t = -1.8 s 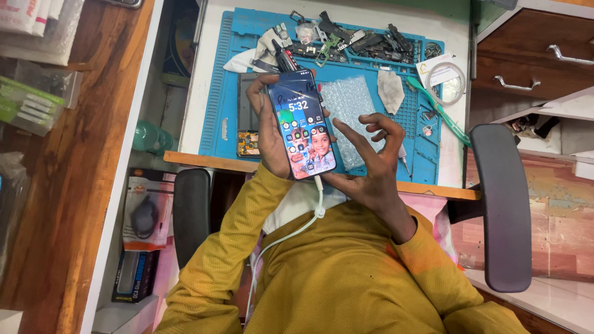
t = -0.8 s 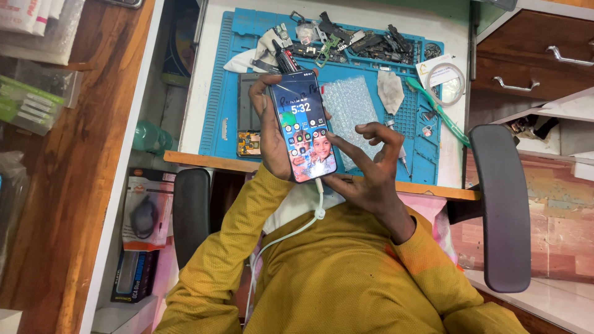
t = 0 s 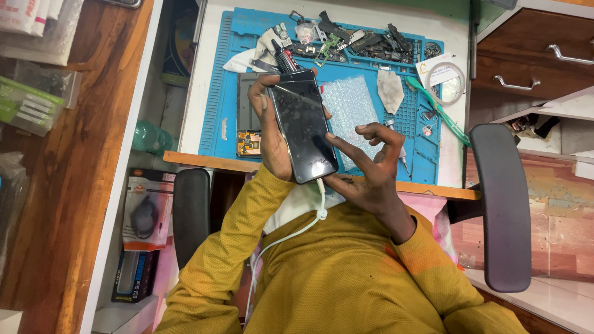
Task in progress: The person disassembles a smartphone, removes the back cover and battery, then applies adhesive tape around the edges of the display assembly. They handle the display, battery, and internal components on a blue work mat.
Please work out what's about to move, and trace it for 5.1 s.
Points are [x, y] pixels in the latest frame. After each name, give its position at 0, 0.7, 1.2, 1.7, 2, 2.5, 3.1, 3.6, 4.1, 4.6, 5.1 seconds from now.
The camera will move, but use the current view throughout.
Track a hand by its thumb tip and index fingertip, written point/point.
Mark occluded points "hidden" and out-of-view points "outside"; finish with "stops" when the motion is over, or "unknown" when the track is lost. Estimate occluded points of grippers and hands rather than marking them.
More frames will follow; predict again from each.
right hand: [324, 175]/[332, 140] [322, 174]/[323, 164] stops

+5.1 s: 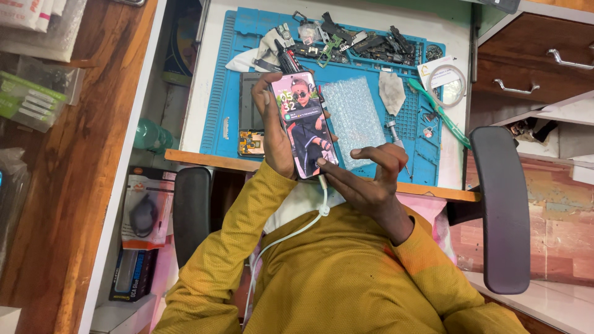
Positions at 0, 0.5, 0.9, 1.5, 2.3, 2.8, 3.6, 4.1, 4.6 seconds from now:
left hand: [265, 92]/[283, 78] [264, 93]/[281, 74] [262, 95]/[281, 75] [265, 98]/[283, 88] [270, 97]/[288, 89] [271, 97]/[288, 89] [263, 97]/[274, 70] stops
right hand: [325, 173]/[324, 165] [323, 173]/[321, 163] [323, 175]/[322, 153] [323, 175]/[325, 153] [326, 173]/[322, 153] [325, 175]/[326, 137] [324, 175]/[322, 166] stops

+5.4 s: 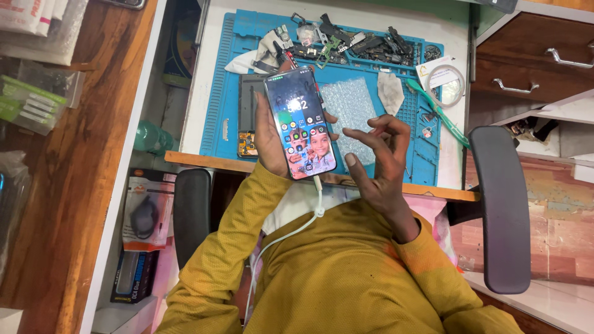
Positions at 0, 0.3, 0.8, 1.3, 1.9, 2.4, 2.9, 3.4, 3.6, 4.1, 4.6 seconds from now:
smartphone with open back: [300, 123] [314, 133] [327, 144] [322, 140] [302, 120] [308, 122] [271, 117] [268, 122] [269, 122] [270, 124] [249, 109]
white charging cable: [277, 241] [277, 241] [277, 241] [277, 241] [277, 241] [277, 241] [272, 238] [274, 238] [275, 238] [276, 240] [251, 240]
left hand: [254, 93]/[288, 62] [272, 94]/[317, 71] [303, 98]/[342, 85] [296, 94]/[337, 81] [261, 93]/[308, 80] [311, 107]/[302, 80] [264, 99]/[265, 62] [266, 101]/[244, 69] [264, 101]/[245, 71] [260, 103]/[251, 73] [213, 87]/[259, 47]
right hand: [345, 155]/[348, 131] [345, 153]/[348, 117] [353, 150]/[337, 107] [363, 131]/[371, 87] [346, 146]/[327, 147] [319, 165]/[325, 143] [310, 177]/[302, 173] [315, 169]/[312, 160] [316, 169]/[313, 159] [314, 173]/[313, 163] [280, 234]/[267, 224]

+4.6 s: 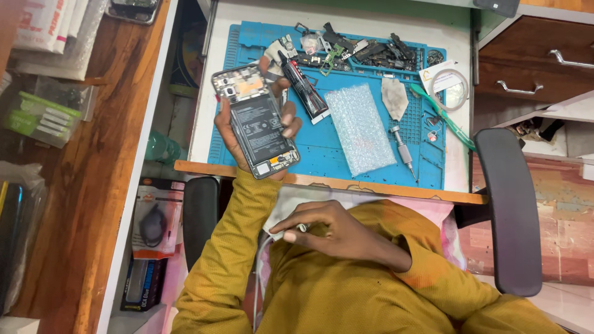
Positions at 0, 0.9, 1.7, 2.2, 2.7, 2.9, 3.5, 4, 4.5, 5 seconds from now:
smartphone with open back: [255, 121] [322, 145] [330, 138] [324, 146] [325, 148] [329, 146] [317, 132] [302, 126] stops
left hand: [221, 102]/[263, 62] [310, 123]/[325, 76] [337, 125]/[339, 115] [331, 124]/[330, 120] [327, 126]/[329, 124] [326, 116]/[329, 109] [300, 110]/[329, 92] [292, 113]/[313, 89] [301, 115]/[315, 88] [299, 116]/[320, 101]
right hand: [289, 242]/[276, 232] [336, 163]/[326, 144] [335, 159]/[335, 145] [332, 166]/[335, 147] [332, 169]/[334, 150] [336, 165]/[335, 153] [351, 150]/[333, 140] [341, 162]/[342, 151] stops

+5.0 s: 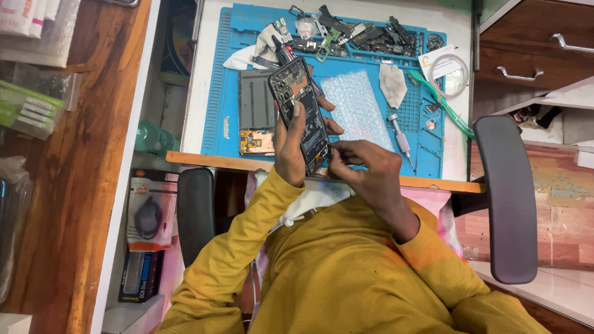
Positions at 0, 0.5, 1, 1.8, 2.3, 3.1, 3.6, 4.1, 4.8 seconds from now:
smartphone with open back: [300, 117] [296, 115] [305, 113] [311, 114] [312, 114] [311, 116] [304, 118] [296, 119] [304, 125]
left hand: [293, 105]/[315, 90] [285, 101]/[307, 72] [302, 107]/[323, 91] [281, 112]/[334, 99] [282, 114]/[329, 97] [278, 111]/[332, 102] [257, 105]/[310, 67] [249, 96]/[307, 69] [272, 94]/[320, 89]
right hand: [334, 154]/[337, 142] [337, 148]/[334, 141] [313, 172]/[324, 127] [316, 169]/[335, 124] [318, 170]/[337, 121] [316, 172]/[337, 122] [312, 170]/[334, 122] [346, 149]/[347, 139] [331, 173]/[326, 157]

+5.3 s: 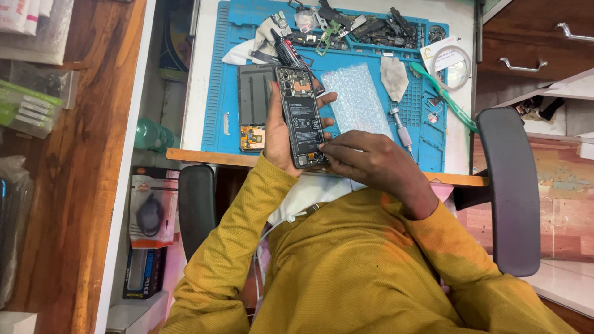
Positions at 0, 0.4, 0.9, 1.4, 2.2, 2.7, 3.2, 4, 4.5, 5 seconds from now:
smartphone with open back: [302, 118] [300, 117] [298, 117] [297, 117] [293, 109] [285, 107] [291, 108] [304, 99] [287, 95] [264, 84]
silver precision screwdriver: [404, 135] [404, 135] [404, 135] [404, 135] [406, 118] [407, 111] [365, 137] [370, 140] [399, 127] hidden
left hand: [267, 86]/[316, 84] [265, 85]/[317, 83] [264, 88]/[312, 83] [264, 86]/[312, 83] [246, 83]/[307, 58] [269, 91]/[294, 59] [294, 91]/[306, 73] [341, 132]/[279, 63] [322, 120]/[257, 61] [301, 103]/[229, 52]
right hand: [332, 165]/[326, 150] [328, 158]/[325, 145] [321, 166]/[316, 153] [319, 170]/[313, 153] [375, 107]/[382, 96] [408, 116]/[413, 106] [348, 140]/[342, 130] [355, 129]/[348, 126] [368, 136]/[387, 110] [358, 133]/[383, 121]

